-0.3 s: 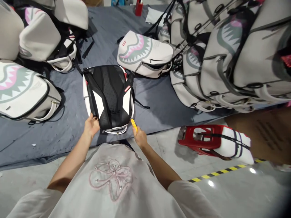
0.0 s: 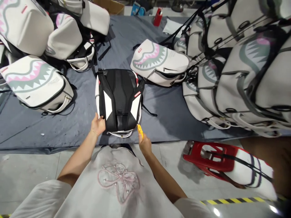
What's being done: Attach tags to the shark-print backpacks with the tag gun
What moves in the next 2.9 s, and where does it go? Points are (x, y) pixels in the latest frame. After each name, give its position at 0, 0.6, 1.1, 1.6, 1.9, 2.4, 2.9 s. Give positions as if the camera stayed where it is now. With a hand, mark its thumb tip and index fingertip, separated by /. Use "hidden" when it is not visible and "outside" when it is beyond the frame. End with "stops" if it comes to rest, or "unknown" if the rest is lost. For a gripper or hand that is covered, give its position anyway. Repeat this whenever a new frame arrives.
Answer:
orange tool gun: (140, 131) (142, 135) (144, 142) (129, 149) (132, 147) (144, 139) (132, 148)
white shark-print backpack: (119, 101) (117, 102) (117, 101) (116, 101) (114, 100) (123, 96) (112, 104)
left hand: (97, 112)/(104, 113) (95, 111)/(110, 111) (98, 109)/(112, 110) (109, 122)/(108, 118) (130, 137)/(132, 124) (137, 107)/(134, 91) (116, 145)/(118, 142)
right hand: (140, 134)/(140, 135) (143, 137)/(141, 141) (144, 147)/(140, 150) (128, 151)/(129, 155) (131, 150)/(131, 153) (143, 143)/(142, 144) (132, 151)/(133, 152)

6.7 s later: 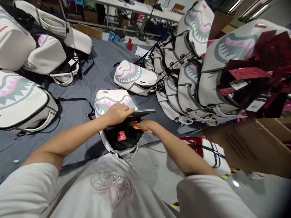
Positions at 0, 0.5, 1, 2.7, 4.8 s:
orange tool gun: (139, 127) (141, 128) (143, 130) (159, 77) hidden
white shark-print backpack: (117, 118) (117, 119) (119, 120) (131, 90) (145, 58)
left hand: (130, 119)/(133, 116) (125, 144)/(123, 142) (125, 151)/(124, 146) (115, 103)/(111, 105) (50, 112)/(38, 112)

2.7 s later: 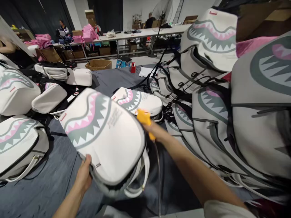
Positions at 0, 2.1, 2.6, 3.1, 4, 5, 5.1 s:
orange tool gun: (145, 120) hidden hidden (116, 195) (120, 162) (145, 188) (150, 182)
white shark-print backpack: (107, 138) (129, 93) stops
white shark-print backpack: (20, 147) (19, 147) (56, 158) (89, 176) (90, 180) (100, 176) (101, 174)
left hand: (89, 154)/(90, 152) (34, 156)/(24, 157) (39, 169)/(41, 175) (31, 189)/(35, 180) (71, 168)/(75, 169) outside/(107, 197) (101, 217)/(107, 196)

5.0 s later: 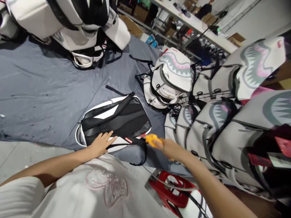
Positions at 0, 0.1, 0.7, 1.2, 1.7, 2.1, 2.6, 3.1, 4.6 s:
orange tool gun: (152, 140) (159, 138) (167, 146) (119, 175) (106, 163) (110, 158) (116, 155) (114, 163) (95, 169)
white shark-print backpack: (115, 124) (116, 123) (119, 121) (118, 122) (121, 122) (123, 122) (125, 121) (123, 122) (122, 121)
left hand: (109, 149)/(118, 137) (108, 147)/(116, 137) (118, 138)/(122, 131) (111, 121)/(114, 116) (103, 112)/(105, 116) (104, 112)/(109, 120) (107, 114)/(112, 119) (104, 111)/(106, 118) (105, 112)/(105, 120)
right hand: (156, 135)/(159, 142) (161, 137)/(163, 145) (162, 151)/(162, 156) (119, 177)/(117, 183) (102, 166)/(103, 171) (105, 159)/(107, 163) (112, 158)/(113, 162) (110, 166)/(111, 169) (92, 172)/(93, 174)

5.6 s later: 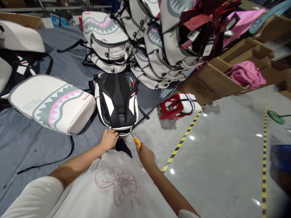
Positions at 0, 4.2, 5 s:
orange tool gun: (137, 142) (153, 117) (142, 119)
white shark-print backpack: (116, 102) (121, 104) (124, 102)
left hand: (118, 138)/(120, 134) (128, 93)/(125, 100) (127, 92)/(123, 99)
right hand: (136, 146)/(138, 149) (149, 116)/(150, 122) (143, 116)/(140, 125)

